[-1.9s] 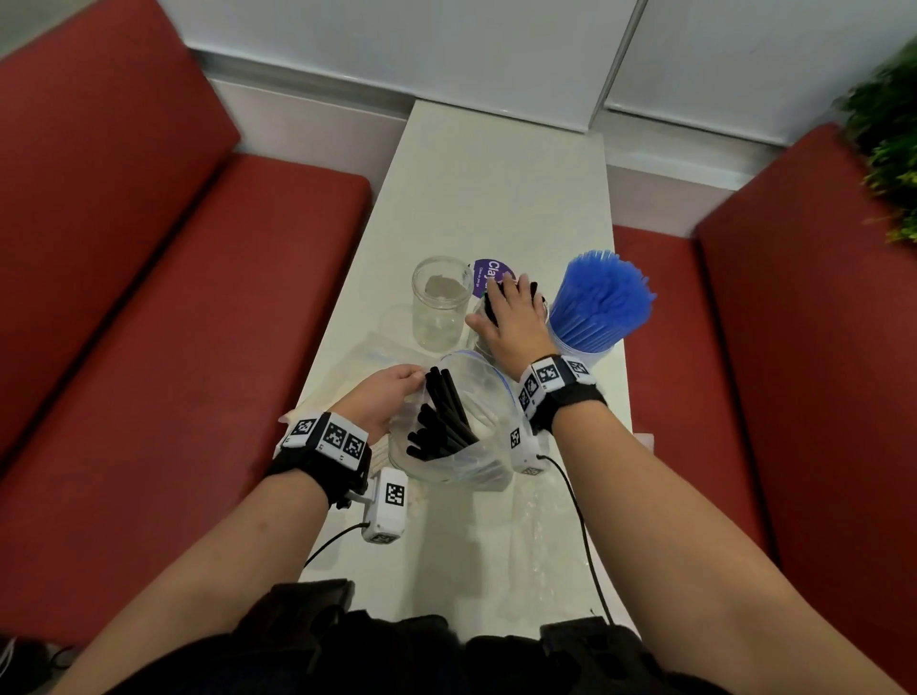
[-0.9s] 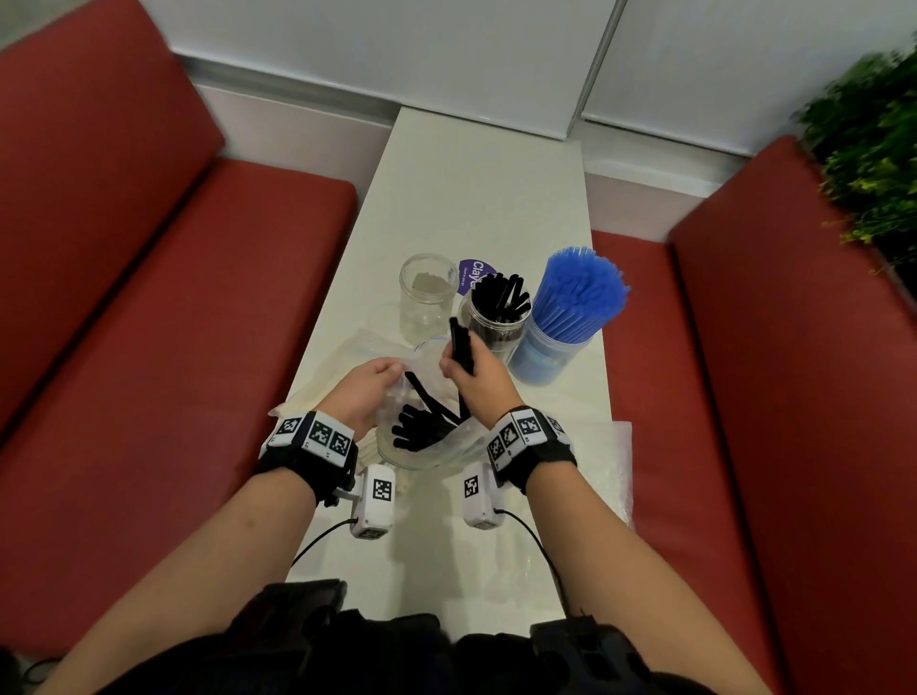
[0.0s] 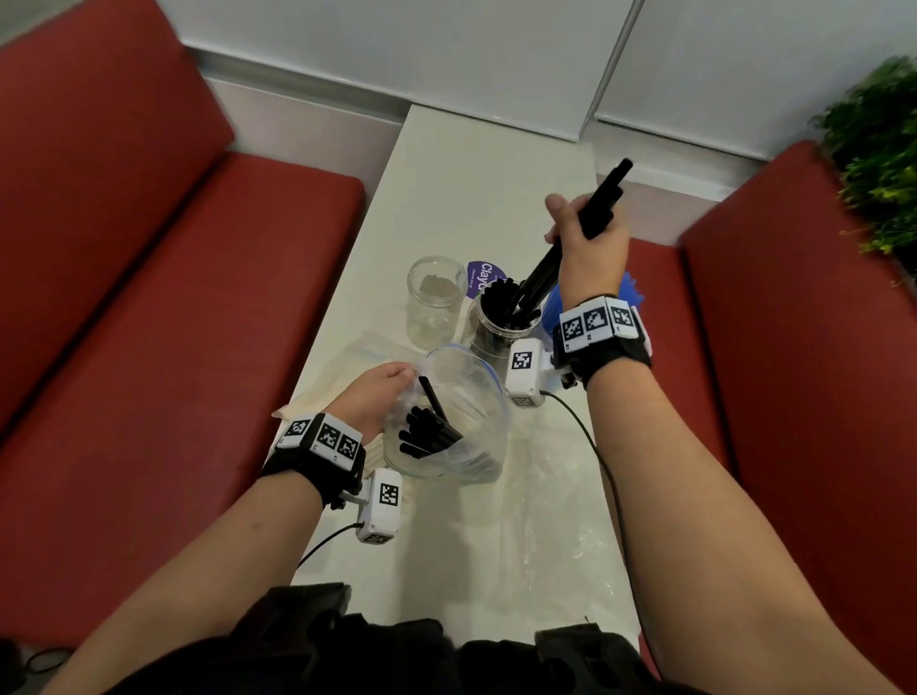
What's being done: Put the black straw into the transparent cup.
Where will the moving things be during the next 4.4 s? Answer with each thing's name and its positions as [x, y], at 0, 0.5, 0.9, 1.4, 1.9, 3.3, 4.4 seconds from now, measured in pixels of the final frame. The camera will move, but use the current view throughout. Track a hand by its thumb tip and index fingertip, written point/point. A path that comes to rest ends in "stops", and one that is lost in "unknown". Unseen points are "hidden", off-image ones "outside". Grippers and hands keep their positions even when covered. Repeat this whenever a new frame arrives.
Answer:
bunch of black straws: [570, 241] [538, 273] hidden hidden hidden hidden hidden
bunch of black straws: hidden hidden hidden [431, 417] [451, 399] [563, 237] [570, 250]
right hand: [548, 199]/[567, 216] [518, 253]/[530, 241] [482, 305]/[487, 281] [445, 437]/[440, 392] [446, 415]/[450, 397] [543, 210]/[557, 211] [553, 235]/[565, 236]

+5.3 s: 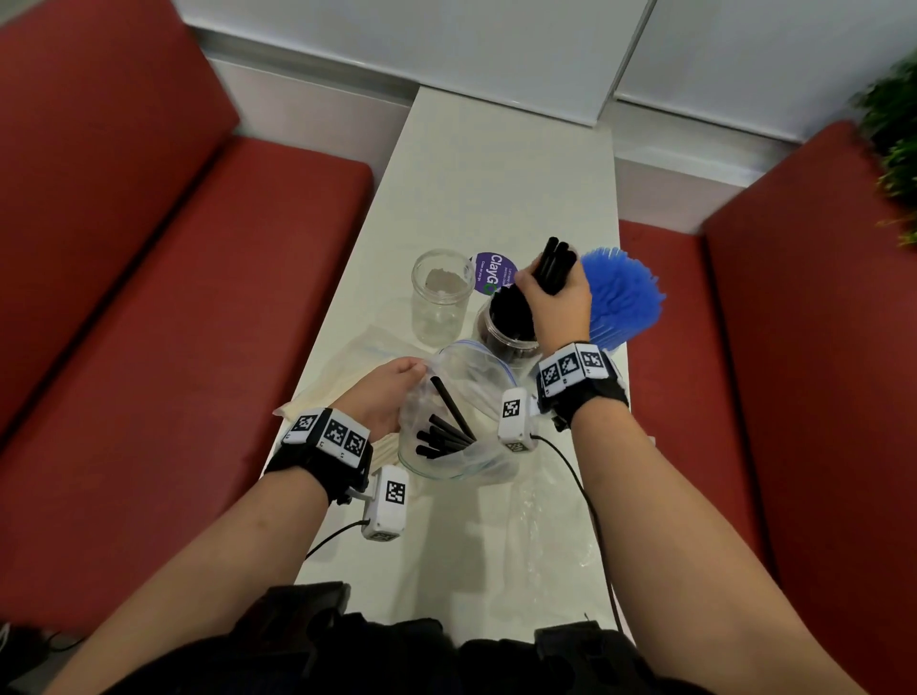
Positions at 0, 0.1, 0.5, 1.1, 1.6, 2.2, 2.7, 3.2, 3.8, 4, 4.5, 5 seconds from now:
bunch of black straws: hidden hidden hidden [441, 430] [442, 441] [467, 396] [600, 260] [582, 240] [603, 231] [600, 228] [601, 216] [603, 214]
bunch of black straws: hidden hidden hidden hidden hidden [433, 462] [438, 456] [432, 445] stops
right hand: [520, 274]/[535, 267] [528, 249]/[543, 234] [467, 313]/[490, 277] [465, 343]/[451, 333] [444, 465]/[445, 443] [455, 410]/[453, 398] [573, 225]/[589, 231] [559, 192]/[578, 216] [590, 181]/[607, 204] [587, 181]/[602, 206] [575, 173]/[594, 195] [582, 169]/[597, 190]

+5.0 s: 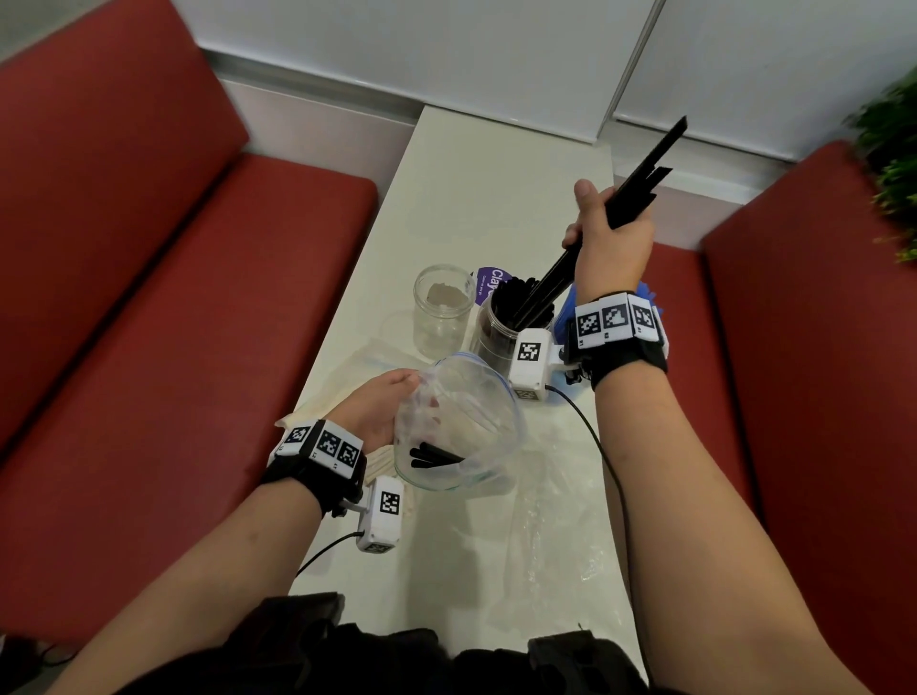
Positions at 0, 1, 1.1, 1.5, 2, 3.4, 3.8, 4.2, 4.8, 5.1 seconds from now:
clear zip plastic bag: [458, 421] [455, 423] [454, 424] [456, 425] [455, 428] [440, 424] [459, 426] [458, 419] stops
bunch of black straws: [599, 232] [556, 253] [543, 262] [529, 278] hidden hidden hidden hidden hidden hidden
bunch of black straws: [434, 456] [432, 456] [432, 456] [434, 459] [432, 463] [468, 406] [564, 282] [578, 247] [581, 228] [590, 232]
right hand: [578, 189]/[593, 209] [518, 261]/[534, 258] [508, 277]/[522, 268] [516, 269]/[509, 258] [482, 297]/[513, 263] [437, 415]/[455, 426] [537, 233]/[549, 255] [552, 204]/[564, 231] [558, 190]/[566, 220] [575, 200]/[582, 222]

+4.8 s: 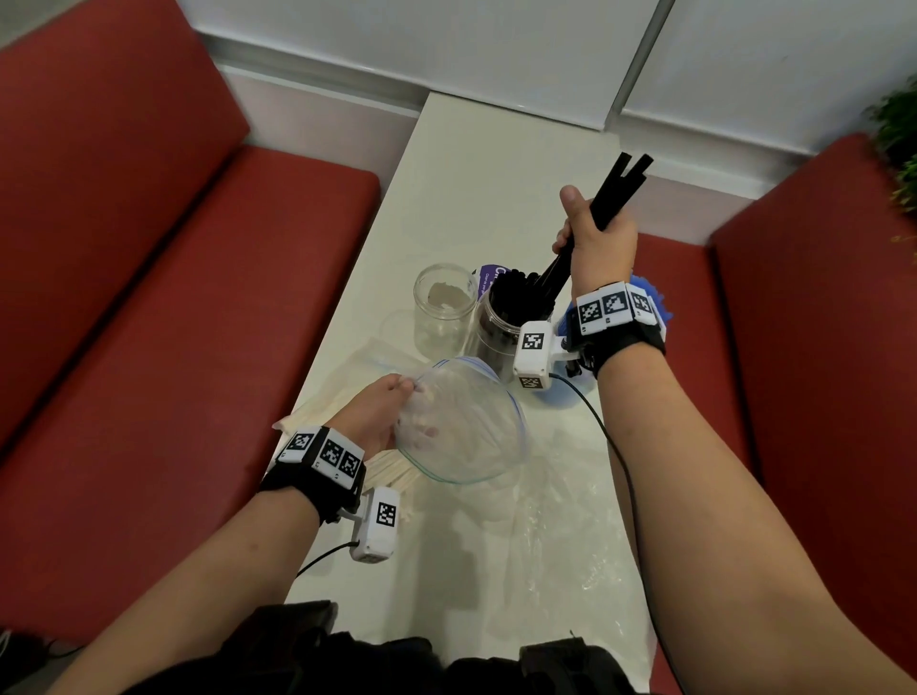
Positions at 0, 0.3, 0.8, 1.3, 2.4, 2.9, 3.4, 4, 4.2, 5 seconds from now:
bunch of black straws: [587, 229] [597, 233] [587, 253] [546, 271] [595, 252] [587, 240] [589, 240] [573, 260] [569, 268] [526, 290]
right hand: [563, 190]/[572, 221] [582, 200]/[588, 223] [567, 218]/[576, 240] [530, 288]/[522, 266] [587, 208]/[576, 217] [584, 191]/[576, 203] [572, 208]/[568, 215] [528, 267]/[519, 257] [521, 290]/[517, 275] [515, 307]/[515, 279]

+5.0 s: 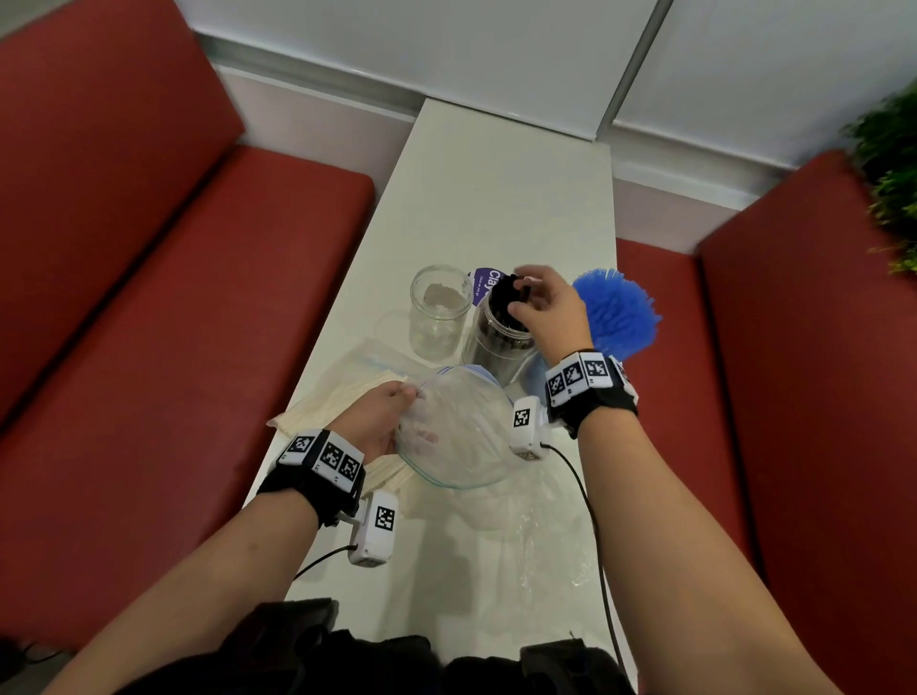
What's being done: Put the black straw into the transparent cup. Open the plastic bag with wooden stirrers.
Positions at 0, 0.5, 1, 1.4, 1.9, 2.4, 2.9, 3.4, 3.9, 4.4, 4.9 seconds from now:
clear zip plastic bag: [460, 428] [457, 422] [451, 423] [460, 422] [475, 422] [474, 401] [466, 389] [509, 360] [546, 386] [494, 316] [550, 480]
left hand: [417, 388]/[426, 400] [413, 383]/[423, 395] [397, 413]/[421, 405] [391, 390]/[419, 379] [403, 369]/[389, 389] [514, 447]/[513, 368] [462, 247]/[469, 288] [394, 195]/[422, 257] [446, 373]/[462, 369] [384, 307]/[389, 298] [425, 375]/[438, 300]
right hand: [511, 308]/[512, 280] [473, 284]/[508, 254] [515, 310]/[512, 310] [526, 445]/[527, 444] [586, 435]/[584, 433] [557, 409]/[562, 403] [589, 380]/[593, 337] [710, 302]/[689, 322] [786, 306]/[732, 318] [651, 363]/[651, 395] [591, 342]/[585, 359]

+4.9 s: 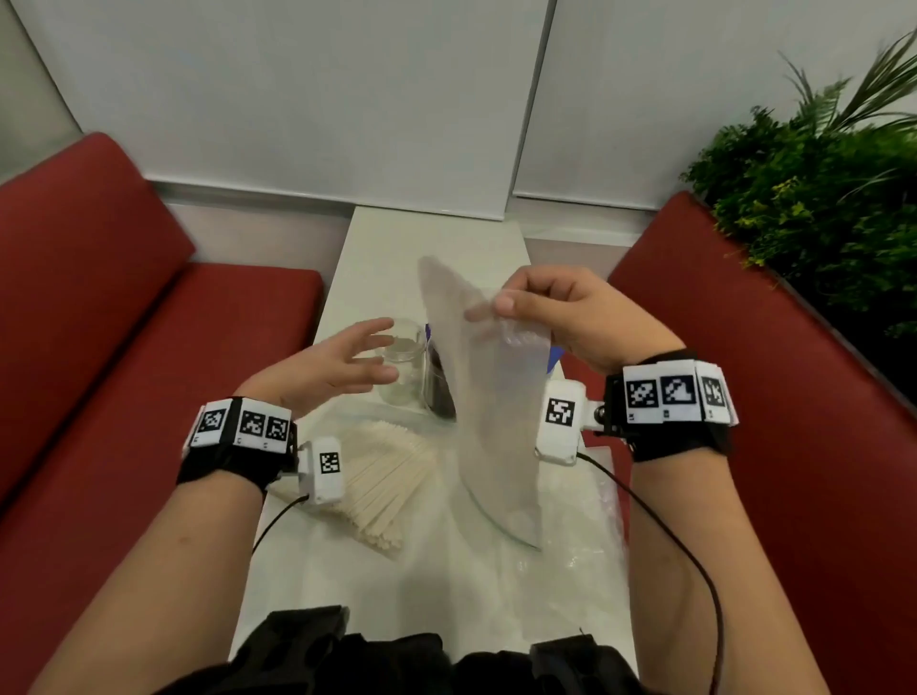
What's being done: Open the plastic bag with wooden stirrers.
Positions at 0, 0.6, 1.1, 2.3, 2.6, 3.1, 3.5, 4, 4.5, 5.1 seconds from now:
clear zip plastic bag: [494, 401] [448, 388] [447, 385] [423, 364] [438, 397] [556, 394] [575, 502] [579, 522] [584, 514] [584, 514]
plastic bag of wooden stirrers: [372, 476] [372, 476] [372, 476] [372, 476] [372, 476] [372, 476] [372, 476] [372, 476] [372, 476] [348, 432]
left hand: [397, 371]/[397, 324] [391, 342]/[394, 355] [375, 343]/[389, 342] [401, 353]/[415, 347] [410, 348]/[424, 346] [513, 403]/[514, 398] [543, 499]/[540, 495] [527, 533]/[533, 525] [396, 466]/[399, 462] [327, 511]/[348, 493]
right hand: [496, 301]/[497, 316] [506, 396]/[483, 404] [523, 379]/[512, 369] [508, 430]/[508, 424] [532, 392]/[544, 356] [614, 393]/[602, 411] [627, 501]/[628, 488] [567, 534]/[561, 500] [477, 473]/[467, 465] [386, 452]/[408, 455]

